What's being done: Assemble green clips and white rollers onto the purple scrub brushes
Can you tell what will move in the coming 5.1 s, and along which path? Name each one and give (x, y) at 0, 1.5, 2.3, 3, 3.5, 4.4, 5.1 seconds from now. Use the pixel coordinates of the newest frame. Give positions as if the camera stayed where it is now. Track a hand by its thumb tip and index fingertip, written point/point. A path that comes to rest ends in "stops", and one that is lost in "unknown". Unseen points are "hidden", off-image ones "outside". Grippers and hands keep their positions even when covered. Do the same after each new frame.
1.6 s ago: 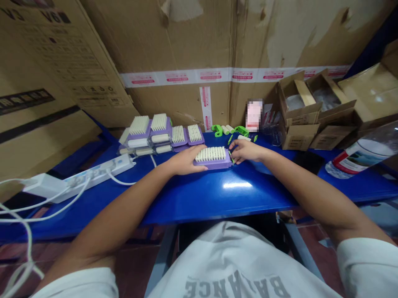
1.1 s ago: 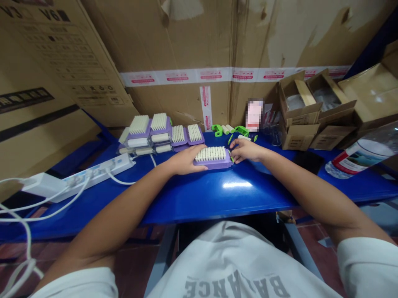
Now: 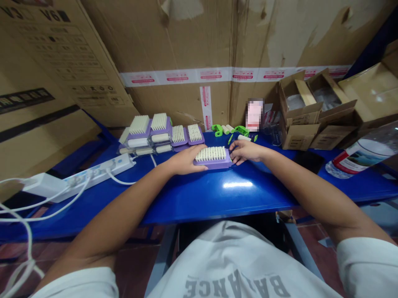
left hand: (207, 169)/(207, 148) (206, 169)/(207, 148) (207, 170)/(207, 148) (206, 169)/(206, 147) (206, 157)/(195, 128) (205, 171)/(207, 145) (206, 172)/(207, 145)
right hand: (230, 158)/(230, 151) (230, 165)/(229, 151) (233, 161)/(229, 150) (230, 162)/(227, 152) (231, 169)/(223, 152) (227, 157)/(228, 145) (233, 159)/(239, 161)

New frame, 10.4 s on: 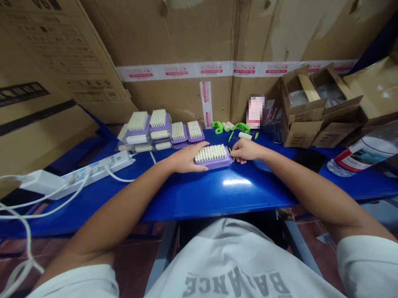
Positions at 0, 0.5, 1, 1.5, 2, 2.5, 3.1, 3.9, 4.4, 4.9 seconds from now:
right hand: (232, 157)/(235, 159) (231, 156)/(235, 159) (232, 157)/(237, 160) (231, 157)/(236, 158) (230, 155)/(235, 159) (230, 153)/(234, 159) (229, 152)/(232, 158) (225, 147)/(229, 157) (223, 144)/(231, 152) (234, 138)/(237, 145)

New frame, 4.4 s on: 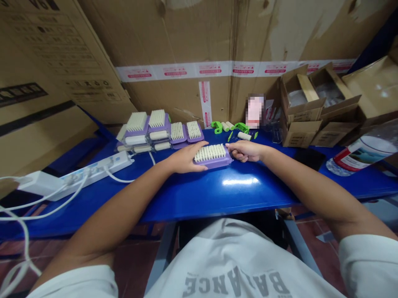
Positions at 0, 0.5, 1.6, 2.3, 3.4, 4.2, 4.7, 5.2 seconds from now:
small green plastic clip: hidden hidden (247, 133) hidden (234, 155) (233, 157) hidden hidden
white roller: (244, 136) (241, 134) (240, 133) (237, 143) (235, 150) (233, 151) stops
right hand: (222, 144)/(230, 152) (233, 138)/(237, 145) (242, 138)/(242, 127) (235, 141)/(234, 135) (235, 151)/(232, 148) (233, 155)/(231, 154) (234, 161)/(230, 155) (236, 161)/(228, 151)

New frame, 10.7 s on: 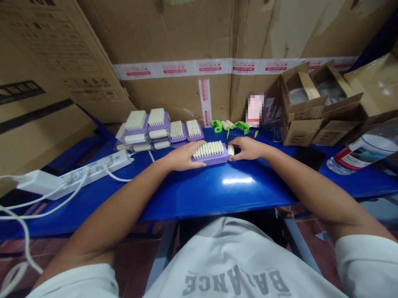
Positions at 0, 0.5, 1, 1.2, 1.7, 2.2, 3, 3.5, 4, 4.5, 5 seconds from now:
right hand: (229, 162)/(227, 151) (229, 162)/(224, 146) stops

